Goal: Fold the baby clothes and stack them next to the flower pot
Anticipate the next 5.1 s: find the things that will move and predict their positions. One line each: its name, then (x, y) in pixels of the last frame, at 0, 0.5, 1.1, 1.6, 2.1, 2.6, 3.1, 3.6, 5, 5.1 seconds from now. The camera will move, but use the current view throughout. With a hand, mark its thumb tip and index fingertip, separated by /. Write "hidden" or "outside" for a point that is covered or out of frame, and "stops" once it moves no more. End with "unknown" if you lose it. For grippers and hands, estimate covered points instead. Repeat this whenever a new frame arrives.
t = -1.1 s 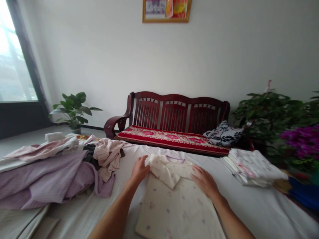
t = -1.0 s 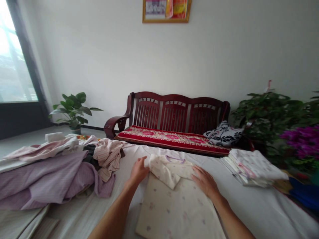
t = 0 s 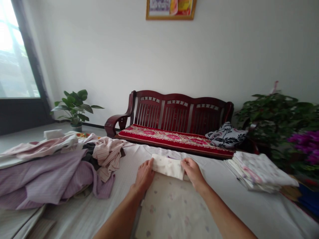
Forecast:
cream patterned baby shirt with lilac collar: (172, 196) (174, 197) (175, 200) (175, 200) (173, 199) (173, 200) (177, 201) (179, 202) (183, 210) (183, 210)
left hand: (152, 171)/(154, 159) (154, 172)/(160, 163) (162, 178)/(169, 172) (163, 173)/(166, 175) (169, 167)/(168, 161) (172, 174)/(166, 160) (170, 174)/(166, 161) (161, 207)/(166, 189) (126, 235)/(142, 236) (130, 235)/(143, 238)
right hand: (182, 161)/(181, 163) (191, 165)/(189, 159) (181, 172)/(177, 168) (190, 174)/(184, 176) (173, 171)/(175, 163) (174, 170)/(173, 162) (192, 175)/(194, 167) (201, 213)/(198, 194) outside outside

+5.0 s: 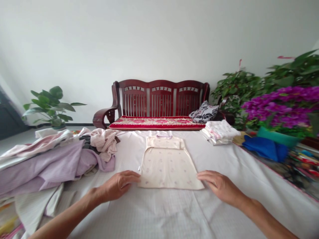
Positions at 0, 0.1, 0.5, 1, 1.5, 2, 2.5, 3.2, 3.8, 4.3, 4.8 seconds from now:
cream patterned baby shirt with lilac collar: (168, 163) (168, 163) (168, 163) (167, 153) stops
left hand: (132, 184)/(143, 182) (134, 184)/(144, 183) (140, 181)/(142, 183) (144, 152)/(144, 156) (144, 153)/(143, 156) (162, 169)/(166, 160) (153, 166)/(154, 156) (144, 155)/(143, 156) (143, 152)/(143, 153) (144, 152)/(144, 149) (162, 169)/(164, 158)
right hand: (206, 181)/(195, 180) (209, 182)/(197, 182) (203, 181)/(196, 182) (195, 158)/(192, 159) (192, 158)/(192, 157) (173, 169)/(169, 157) (183, 165)/(182, 155) (191, 157)/(192, 158) (192, 155)/(192, 155) (193, 156)/(192, 154) (179, 166)/(175, 157)

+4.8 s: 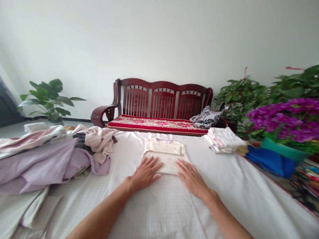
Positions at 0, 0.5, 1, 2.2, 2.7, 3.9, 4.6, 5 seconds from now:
cream patterned baby shirt with lilac collar: (166, 157) (166, 157) (166, 159) (165, 157) (166, 157) (166, 150) (165, 147) (165, 147)
left hand: (160, 176)/(163, 164) (147, 158)/(149, 156) (142, 160)/(145, 161) (155, 171)/(157, 159) (141, 169)/(146, 164) (144, 148)/(143, 152) (146, 137)/(146, 139) (147, 137)/(145, 139)
right hand: (178, 174)/(175, 163) (187, 164)/(183, 161) (193, 167)/(188, 164) (175, 174)/(171, 162) (185, 174)/(181, 163) (192, 155)/(190, 156) (185, 141)/(184, 144) (185, 142)/(186, 145)

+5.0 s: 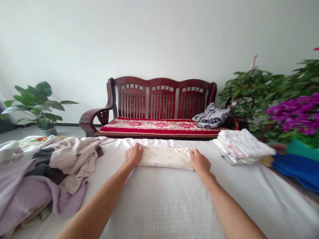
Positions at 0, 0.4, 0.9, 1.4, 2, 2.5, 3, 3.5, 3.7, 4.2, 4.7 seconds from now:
cream patterned baby shirt with lilac collar: (165, 157) (165, 157) (166, 158) (166, 157) (165, 159) (167, 158) (163, 158) (165, 158) (165, 159) (164, 159) (164, 173)
left hand: (141, 146)/(139, 147) (130, 157)/(132, 160) (137, 165)/(138, 163) (136, 165)/(136, 164) (149, 164)/(151, 152) (155, 157)/(156, 151) (151, 154)/(151, 148) (144, 149)/(145, 146) (144, 149)/(145, 147) (132, 156)/(139, 155) (132, 173)/(142, 175)
right hand: (191, 150)/(191, 153) (200, 165)/(197, 164) (193, 170)/(193, 167) (196, 169)/(196, 170) (182, 168)/(179, 155) (179, 162)/(178, 153) (175, 157)/(174, 150) (182, 152)/(181, 148) (182, 154)/(184, 152) (197, 163)/(189, 161) (196, 181)/(185, 180)

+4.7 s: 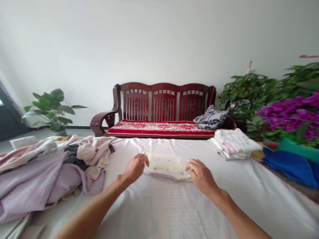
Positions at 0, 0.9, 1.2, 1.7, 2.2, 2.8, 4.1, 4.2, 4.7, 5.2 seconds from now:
cream patterned baby shirt with lilac collar: (167, 166) (165, 166) (169, 166) (167, 166) (165, 167) (166, 167) (165, 166) (166, 166) (163, 166) (161, 166)
left hand: (141, 165)/(149, 167) (150, 161)/(147, 153) (146, 160)/(144, 152) (139, 160)/(137, 164) (138, 162)/(136, 162) (142, 160)/(140, 159) (137, 158)/(146, 158) (149, 159)/(156, 157) (149, 163)/(146, 154) (142, 161)/(137, 160)
right hand: (193, 170)/(185, 171) (180, 167)/(180, 158) (196, 163)/(192, 161) (191, 163)/(194, 167) (191, 164)/(193, 165) (189, 164)/(188, 162) (198, 161)/(192, 159) (183, 160)/(178, 154) (178, 165)/(178, 156) (182, 164)/(182, 157)

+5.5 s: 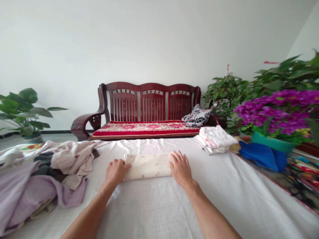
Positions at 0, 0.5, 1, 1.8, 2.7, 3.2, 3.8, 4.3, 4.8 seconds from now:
cream patterned baby shirt with lilac collar: (149, 166) (148, 166) (150, 164) (163, 162) (167, 163) (162, 164) stops
left hand: (128, 163)/(124, 165) (131, 163)/(127, 161) (136, 156)/(134, 157) (163, 152)/(158, 145) (159, 165)/(165, 159) (152, 161)/(155, 155) (148, 160)/(152, 158) (150, 159)/(153, 158) (150, 157)/(154, 157)
right hand: (170, 161)/(169, 154) (163, 165)/(161, 157) (153, 167)/(152, 157) unknown

